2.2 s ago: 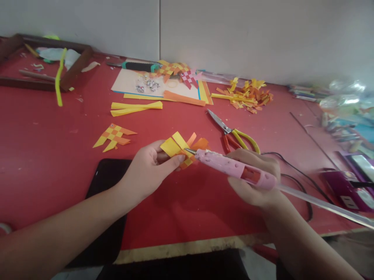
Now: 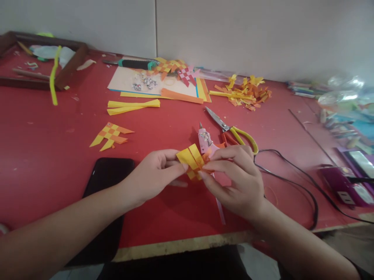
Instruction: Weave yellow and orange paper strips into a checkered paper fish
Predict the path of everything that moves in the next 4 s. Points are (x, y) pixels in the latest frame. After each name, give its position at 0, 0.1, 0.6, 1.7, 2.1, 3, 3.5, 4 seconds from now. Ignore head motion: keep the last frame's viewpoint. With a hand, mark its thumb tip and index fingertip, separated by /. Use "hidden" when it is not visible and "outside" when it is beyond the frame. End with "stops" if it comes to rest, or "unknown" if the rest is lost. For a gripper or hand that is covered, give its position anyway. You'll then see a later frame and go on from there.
yellow and orange woven paper piece with loose strip ends: (193, 162) (193, 163) (194, 180) (198, 180) (194, 179) (192, 168) (189, 172) (187, 169)
left hand: (193, 164)/(199, 160) (197, 170)/(201, 164) (201, 171)/(202, 181) (202, 182)/(193, 166) (199, 183)/(191, 167) (197, 167)/(192, 149) (200, 176)/(198, 163) (197, 165)/(196, 161)
right hand: (203, 169)/(205, 168) (205, 168)/(205, 170) (202, 174)/(205, 175) (206, 176)/(213, 169) (206, 173)/(211, 153) (202, 179)/(211, 153) (208, 170)/(207, 172) (208, 175)/(205, 180)

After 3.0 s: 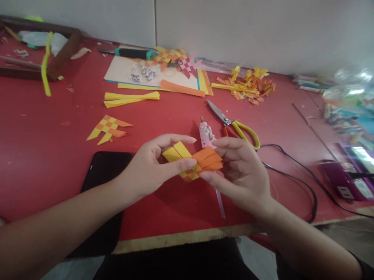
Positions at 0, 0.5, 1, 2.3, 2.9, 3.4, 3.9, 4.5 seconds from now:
yellow and orange woven paper piece with loose strip ends: (192, 162) (189, 166) (188, 163) (175, 145) (175, 146) (176, 146) (176, 146) (180, 149)
pink hot glue gun: (211, 141) (211, 141) (211, 141) (243, 159) (234, 159) (235, 158) (234, 159) (212, 144)
left hand: (199, 161)/(193, 143) (201, 170)/(199, 157) (198, 159)/(197, 155) (187, 149)/(181, 141) (189, 149)/(182, 142) (189, 149)/(182, 141) (189, 150)/(182, 140) (191, 154)/(185, 145)
right hand: (203, 174)/(213, 146) (209, 164)/(208, 166) (209, 169)/(206, 174) (236, 165)/(228, 158) (234, 167)/(227, 163) (234, 166)/(230, 164) (235, 165)/(233, 165) (231, 149)/(222, 137)

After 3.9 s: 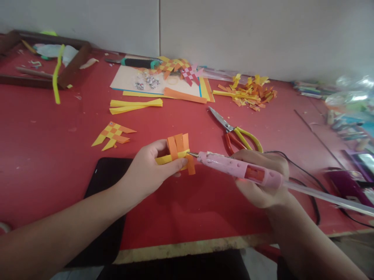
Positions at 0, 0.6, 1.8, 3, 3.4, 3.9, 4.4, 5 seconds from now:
yellow and orange woven paper piece with loose strip ends: (178, 153) (183, 156) (207, 169) (203, 178) (206, 181) (204, 170) (204, 164) (202, 173)
pink hot glue gun: (237, 167) (214, 152) stops
left hand: (192, 157)/(185, 147) (193, 161)/(188, 152) (202, 179)/(196, 164) (201, 174)/(195, 171) (199, 177)/(199, 176) (198, 171)/(204, 166) (201, 169)/(195, 166) (203, 173)/(205, 182)
right hand: (238, 173)/(236, 173) (233, 156)/(224, 144) (218, 170)/(217, 172) (214, 164)/(220, 158) (216, 166)/(214, 165) (209, 178)/(205, 185) (214, 171)/(230, 142) (216, 173)/(215, 179)

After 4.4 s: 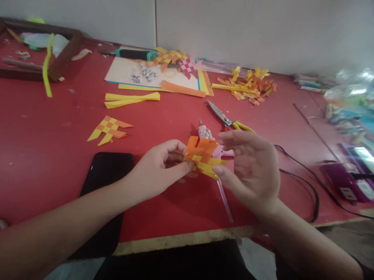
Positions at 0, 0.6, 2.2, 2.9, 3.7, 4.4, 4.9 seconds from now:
yellow and orange woven paper piece with loose strip ends: (202, 157) (200, 166) (183, 143) (185, 142) (185, 141) (184, 142) (187, 146)
pink hot glue gun: (217, 149) (217, 149) (249, 164) (242, 167) (242, 166) (240, 163) (219, 146)
left hand: (198, 162)/(193, 160) (201, 166)/(203, 175) (188, 155)/(186, 148) (180, 153)/(180, 155) (182, 153)/(179, 155) (180, 153)/(182, 150) (190, 152)/(186, 152)
right hand: (212, 164)/(228, 134) (214, 165)/(213, 171) (238, 167)/(234, 161) (234, 169)/(234, 163) (236, 167)/(238, 166) (234, 165)/(236, 160) (233, 150)/(223, 138)

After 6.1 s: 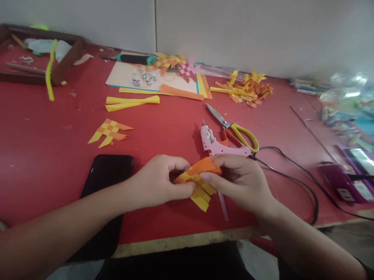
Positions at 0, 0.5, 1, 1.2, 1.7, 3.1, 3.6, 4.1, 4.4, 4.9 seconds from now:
yellow and orange woven paper piece with loose strip ends: (200, 179) (195, 178) (196, 173) (193, 164) (193, 148) (200, 164) (199, 164) (190, 178) (190, 178) (194, 175)
left hand: (194, 187)/(190, 189) (194, 184)/(192, 184) (196, 179)/(187, 182) (193, 171)/(190, 172) (193, 155)/(189, 152) (187, 145)/(194, 148) (193, 157)/(196, 150) (197, 161)/(198, 154) (194, 162)/(192, 157) (198, 167)/(195, 155)
right hand: (201, 173)/(205, 178) (213, 156)/(209, 165) (261, 129)/(256, 145) (247, 132)/(262, 112) (202, 167)/(206, 143) (202, 167)/(209, 171) (206, 165)/(208, 166) (208, 172)/(210, 173) (195, 179)/(195, 164) (198, 175)/(197, 156)

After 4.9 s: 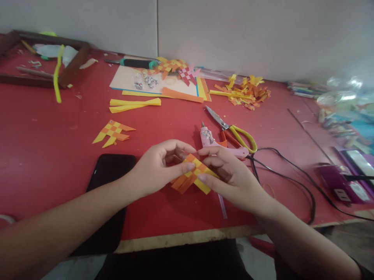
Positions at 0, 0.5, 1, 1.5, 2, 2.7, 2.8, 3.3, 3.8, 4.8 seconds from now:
yellow and orange woven paper piece with loose strip ends: (193, 173) (203, 165) (204, 172) (204, 169) (199, 159) (194, 166) (194, 166) (191, 164) (194, 158) (185, 147)
pink hot glue gun: (215, 145) (215, 145) (215, 145) (215, 145) (215, 145) (215, 145) (215, 145) (215, 145) (215, 145) (249, 168)
left hand: (197, 166)/(194, 155) (197, 168)/(199, 153) (200, 181)/(206, 158) (201, 181)/(208, 156) (200, 169)/(201, 148) (194, 167)/(197, 153) (194, 167)/(197, 154) (189, 161)/(188, 155) (190, 156)/(184, 158) (184, 147)/(178, 152)
right hand: (198, 174)/(197, 156) (203, 164)/(208, 144) (200, 169)/(208, 146) (199, 175)/(208, 145) (197, 172)/(204, 137) (207, 168)/(210, 142) (207, 167)/(210, 143) (210, 167)/(200, 173) (222, 154)/(211, 148) (233, 170)/(231, 161)

